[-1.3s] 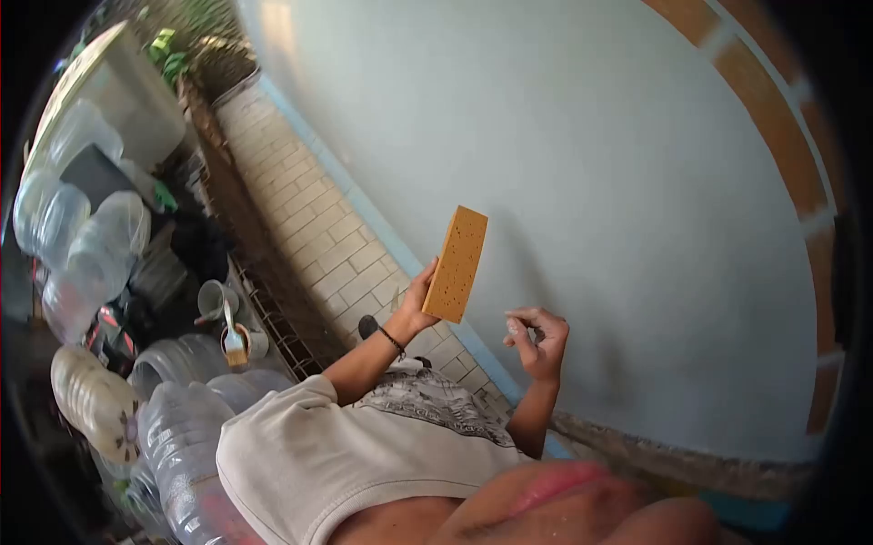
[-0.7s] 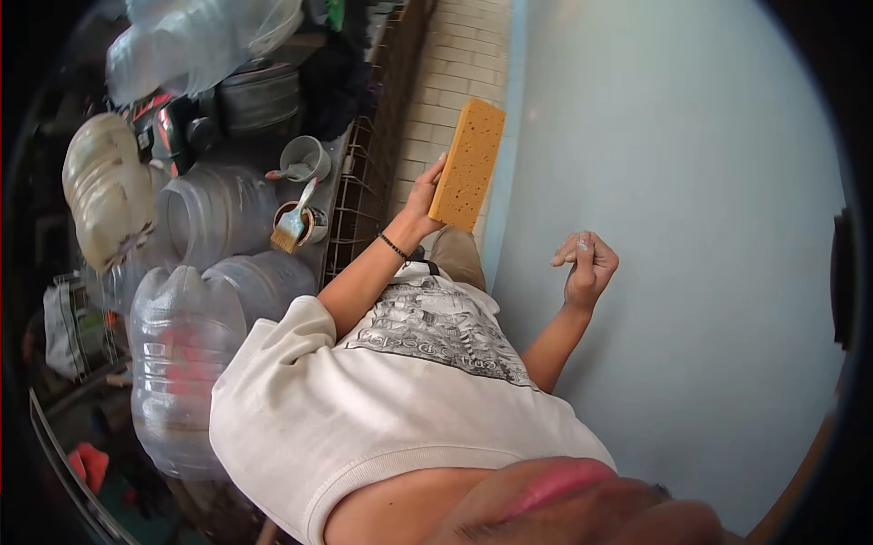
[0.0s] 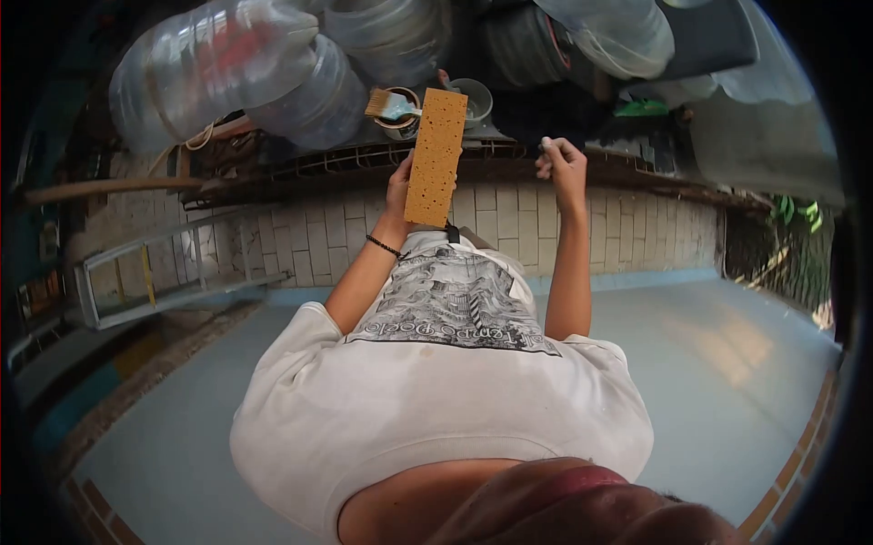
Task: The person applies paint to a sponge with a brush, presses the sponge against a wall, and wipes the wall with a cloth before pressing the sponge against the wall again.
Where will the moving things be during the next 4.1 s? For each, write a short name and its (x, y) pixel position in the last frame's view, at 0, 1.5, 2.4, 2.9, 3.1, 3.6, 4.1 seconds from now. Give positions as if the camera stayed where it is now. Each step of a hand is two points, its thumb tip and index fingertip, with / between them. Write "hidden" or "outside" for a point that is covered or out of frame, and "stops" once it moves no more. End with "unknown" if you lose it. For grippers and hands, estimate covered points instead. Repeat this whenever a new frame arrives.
orange sponge block with dark backing: (435, 158) (397, 281) (378, 255) (381, 245) (378, 229) (356, 226) (352, 209)
light blue paintbrush: (397, 106) (376, 110) (381, 100) (382, 100) (383, 97) (391, 95) (393, 94)
left hand: (414, 154)/(449, 144) (402, 300)/(387, 272) (376, 276)/(367, 246) (382, 267)/(373, 239) (375, 257)/(374, 234) (344, 251)/(349, 233) (345, 242)/(351, 217)
right hand: (545, 139)/(542, 152) (399, 96)/(394, 101) (375, 95)/(373, 87) (379, 101)/(379, 91) (382, 96)/(384, 87) (388, 90)/(394, 80) (389, 90)/(394, 79)

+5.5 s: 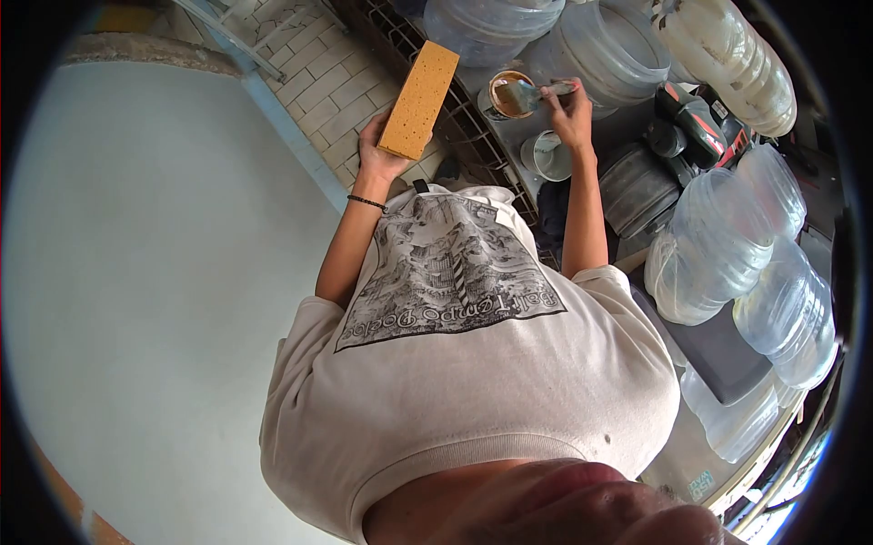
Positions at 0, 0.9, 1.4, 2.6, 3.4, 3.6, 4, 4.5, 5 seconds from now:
orange sponge block with dark backing: (419, 101) (456, 119) (458, 123) (443, 90) (456, 94) (462, 94) (450, 90) (424, 133) (373, 149)
light blue paintbrush: (531, 93) (536, 82) (526, 99) (503, 44) (519, 55) (540, 41) (469, 143) (496, 47) (387, 118)
left hand: (381, 113)/(407, 104) (424, 104)/(459, 109) (425, 107)/(462, 112) (401, 92)/(436, 87) (416, 96)/(453, 94) (416, 102)/(453, 98) (406, 104)/(436, 98) (386, 148)/(411, 134) (342, 175)/(362, 157)
right hand: (544, 88)/(553, 85) (571, 68)/(575, 62) (556, 76)/(566, 65) (517, 55)/(523, 41) (533, 42)/(548, 31) (553, 48)/(561, 35) (479, 142)/(491, 121) (512, 45)/(524, 34) (409, 124)/(414, 109)

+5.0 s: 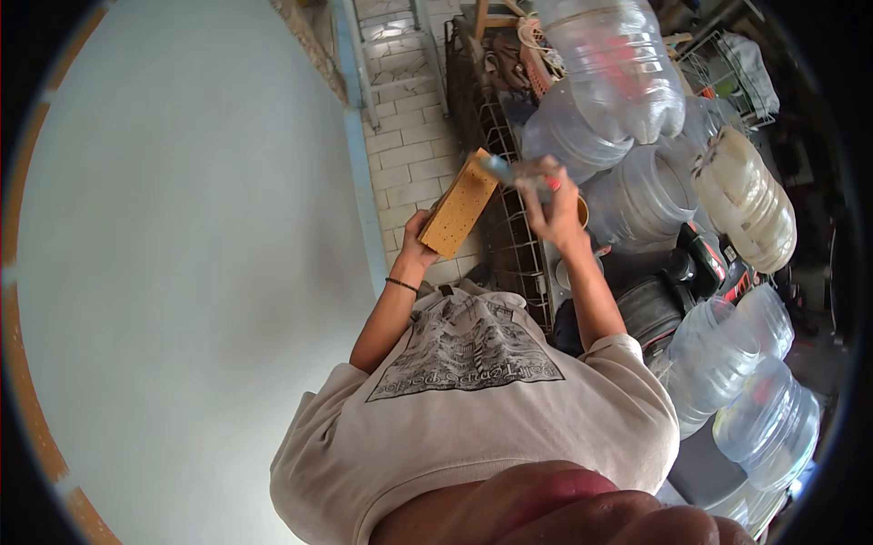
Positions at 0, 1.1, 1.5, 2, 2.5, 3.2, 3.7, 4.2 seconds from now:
orange sponge block with dark backing: (460, 204) (402, 195) (429, 174) (482, 157) (468, 165) (481, 179) (504, 185) (498, 184)
light blue paintbrush: (507, 169) (386, 233) (425, 193) (496, 177) (472, 195) (588, 171) (586, 204) (584, 206)
left hand: (428, 212)/(448, 207) (379, 211)/(397, 199) (407, 190)/(424, 179) (447, 180)/(470, 173) (437, 181)/(457, 173) (449, 188)/(464, 188) (472, 188)/(486, 190) (468, 188)/(479, 189)
right hand: (518, 181)/(529, 169) (410, 249)/(397, 244) (446, 210)/(443, 203) (514, 150)/(520, 140) (489, 209)/(491, 203) (597, 167)/(610, 164) (587, 201)/(596, 199) (586, 202)/(595, 201)

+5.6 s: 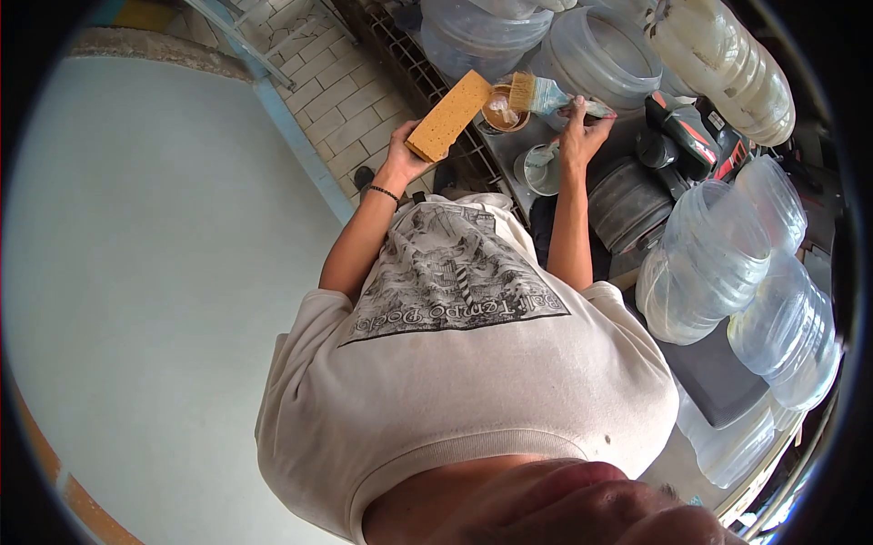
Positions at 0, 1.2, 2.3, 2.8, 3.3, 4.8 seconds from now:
orange sponge block with dark backing: (449, 116) (457, 115) (450, 112) (446, 111) (422, 103) (404, 92)
light blue paintbrush: (550, 97) (495, 83) (483, 79) (508, 58) (450, 112) (411, 133)
left hand: (415, 120)/(438, 120) (427, 110)/(452, 112) (416, 113)/(443, 113) (405, 118)/(433, 117) (387, 121)/(414, 112) (375, 108)/(395, 98)
right hand: (577, 97)/(587, 100) (515, 62)/(526, 58) (503, 94)/(495, 82) (522, 68)/(529, 54) (466, 121)/(469, 108) (436, 151)/(431, 136)

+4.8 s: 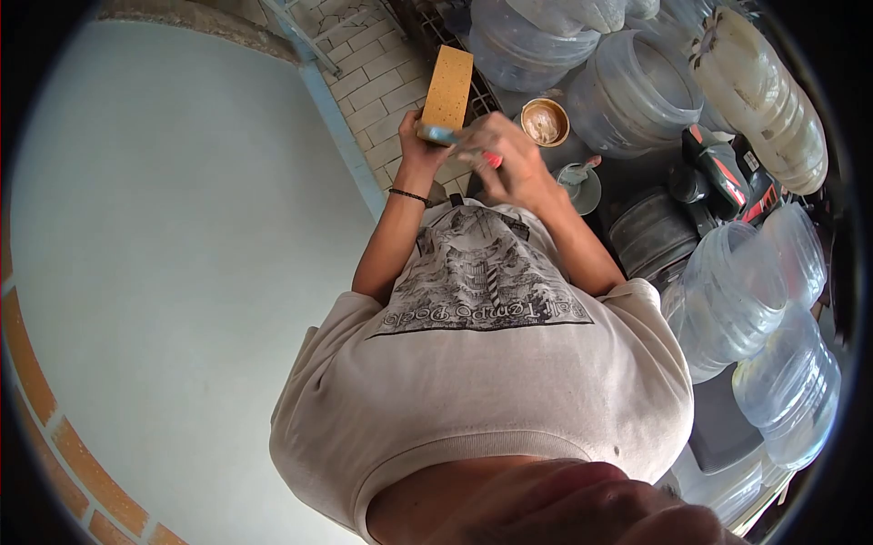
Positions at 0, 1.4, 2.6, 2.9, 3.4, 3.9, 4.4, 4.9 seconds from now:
orange sponge block with dark backing: (446, 95) (455, 103) (376, 89) (303, 74) (196, 74) (117, 33) hidden hidden
light blue paintbrush: (447, 139) (494, 137) (536, 106) (536, 106) hidden hidden hidden hidden
left hand: (417, 108)/(437, 100) (425, 104)/(442, 108) (344, 118)/(364, 104) (282, 104)/(297, 86) (185, 99)/(197, 80) (126, 45)/(112, 43) unknown
right hand: (470, 159)/(466, 145) (512, 148)/(524, 149) (473, 108)/(478, 96) (398, 77)/(407, 76) (248, 8)/(255, 8) unknown

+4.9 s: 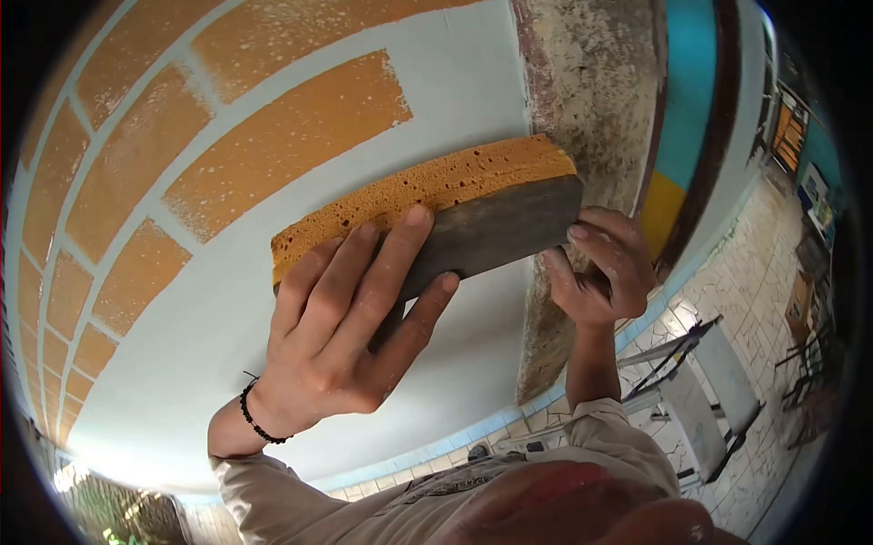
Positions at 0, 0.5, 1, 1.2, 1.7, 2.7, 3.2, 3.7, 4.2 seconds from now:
orange sponge block with dark backing: (430, 218) (430, 190) (441, 183) (438, 182) (436, 183) (422, 196) (420, 194) (416, 196) (418, 189)
left hand: (414, 304)/(446, 280) (429, 281)/(455, 252) (438, 273)/(465, 244) (435, 275)/(461, 245) (434, 268)/(461, 241) (422, 271)/(454, 240) (419, 263)/(447, 231) (421, 264)/(445, 230) (429, 251)/(503, 223)
right hand: (545, 243)/(570, 230) (524, 201)/(546, 186) (531, 198)/(555, 183) (530, 198)/(552, 181) (529, 195)/(551, 181) (524, 198)/(550, 183) (531, 207)/(554, 182) (481, 223)/(484, 215) (508, 221)/(492, 202)

